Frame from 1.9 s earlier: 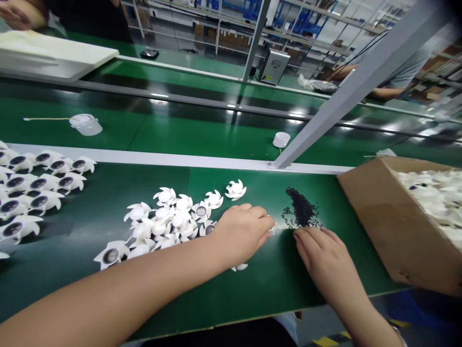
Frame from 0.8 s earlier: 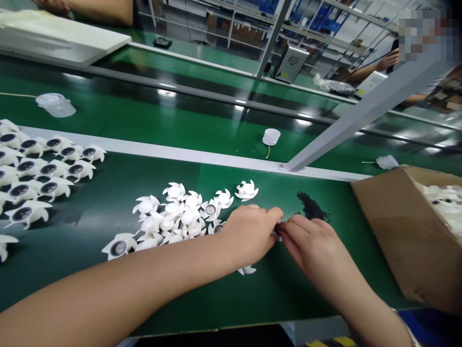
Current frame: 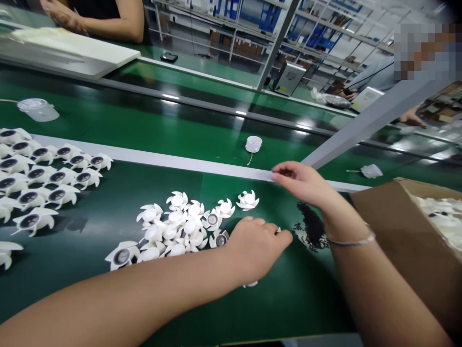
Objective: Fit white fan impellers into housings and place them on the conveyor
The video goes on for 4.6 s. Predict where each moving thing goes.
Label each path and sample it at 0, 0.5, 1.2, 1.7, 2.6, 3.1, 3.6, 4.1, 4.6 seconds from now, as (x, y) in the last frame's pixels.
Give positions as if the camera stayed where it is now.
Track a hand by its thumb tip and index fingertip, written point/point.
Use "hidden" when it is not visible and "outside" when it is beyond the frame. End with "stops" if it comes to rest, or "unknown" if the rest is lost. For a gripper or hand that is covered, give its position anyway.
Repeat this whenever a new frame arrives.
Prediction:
white round housing with wire: (253, 144) (244, 145) (293, 242) (290, 235) (84, 111) stops
white fan impeller: (279, 231) (277, 235) (274, 240) hidden hidden hidden hidden hidden hidden
left hand: (267, 248)/(278, 243) (298, 272)/(285, 240) (288, 265)/(264, 201) (278, 258)/(279, 210) (222, 194)/(232, 191) (226, 190)/(233, 188) (256, 212)/(257, 203) (260, 225)/(261, 212) (253, 222)/(262, 202)
right hand: (274, 175)/(275, 174) (248, 150)/(240, 146) (289, 254)/(289, 243) (283, 249)/(278, 240) (309, 240)/(308, 225) (307, 243)/(301, 240) (299, 234)/(293, 235) (294, 220)/(287, 225) (262, 213)/(258, 218)

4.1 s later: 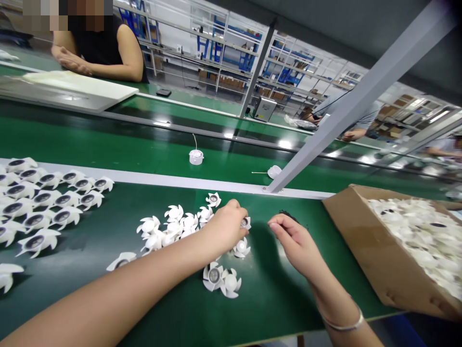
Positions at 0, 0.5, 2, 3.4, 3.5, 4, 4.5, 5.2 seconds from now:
white round housing with wire: (274, 172) (274, 172) (245, 170) (246, 191) (245, 180) stops
white fan impeller: (241, 249) (241, 249) (241, 249) (239, 258) (239, 260) hidden hidden (250, 242)
left hand: (247, 231)/(247, 220) (242, 229)/(248, 211) (253, 251)/(254, 216) (235, 269)/(232, 253) (230, 266)/(233, 254) (230, 239)/(248, 235) (236, 256)/(247, 255) (243, 248)/(244, 236)
right hand: (272, 222)/(269, 228) (248, 220)/(245, 225) (241, 178)/(243, 168) (265, 206)/(261, 189) (271, 208)/(271, 192) (288, 242)/(285, 243) (280, 238)/(281, 241) (280, 236)/(281, 241)

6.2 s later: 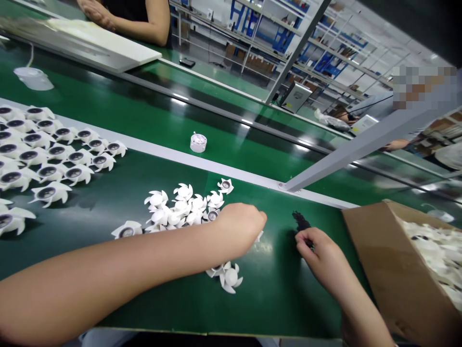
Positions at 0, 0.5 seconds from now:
right hand: (299, 238)/(298, 244) (269, 237)/(268, 243)

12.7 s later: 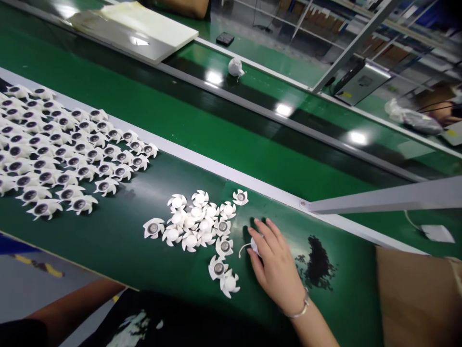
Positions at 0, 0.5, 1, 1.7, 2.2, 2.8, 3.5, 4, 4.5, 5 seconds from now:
white round housing with wire: (256, 247) (308, 195) stops
white fan impeller: (218, 267) (218, 267) (218, 267) (240, 272) (256, 276) (257, 268) (256, 268) (254, 268) (256, 266) (258, 267)
right hand: (252, 247)/(247, 229) (294, 239)/(299, 225) (290, 221)/(289, 209) (314, 281)/(309, 274) (309, 272)/(305, 270) (307, 267)/(305, 267) (264, 270)/(260, 271) (262, 269)/(258, 278) (267, 272)/(265, 274) (293, 228)/(289, 222)

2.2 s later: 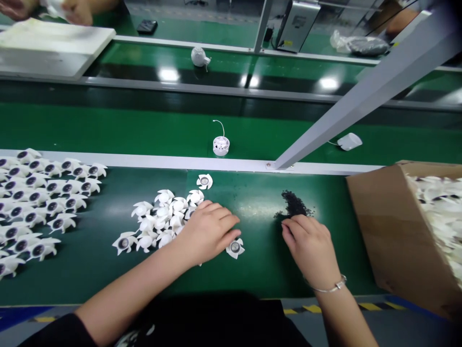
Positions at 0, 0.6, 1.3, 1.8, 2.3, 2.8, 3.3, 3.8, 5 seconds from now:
white round housing with wire: (349, 142) (349, 142) (349, 142) (349, 142) (349, 142) (349, 142) (257, 145) (250, 232) (228, 223)
white fan impeller: (235, 248) (235, 241) (234, 241) (232, 242) (234, 240) (235, 240) (231, 228) (228, 225) hidden
left hand: (239, 232)/(238, 224) (235, 251)/(237, 234) (236, 249)/(236, 234) (234, 247)/(232, 238) (235, 249)/(235, 235) (234, 249)/(237, 231) (233, 241)/(235, 215) (214, 218)/(223, 211) (235, 236)/(228, 207)
right hand: (285, 225)/(283, 224) (282, 222)/(283, 222) (239, 240)/(237, 242) (236, 240)/(237, 249) (239, 241)/(239, 244) (252, 192)/(249, 188) (253, 154)/(255, 142) (258, 232)/(249, 221) (238, 237)/(231, 229)

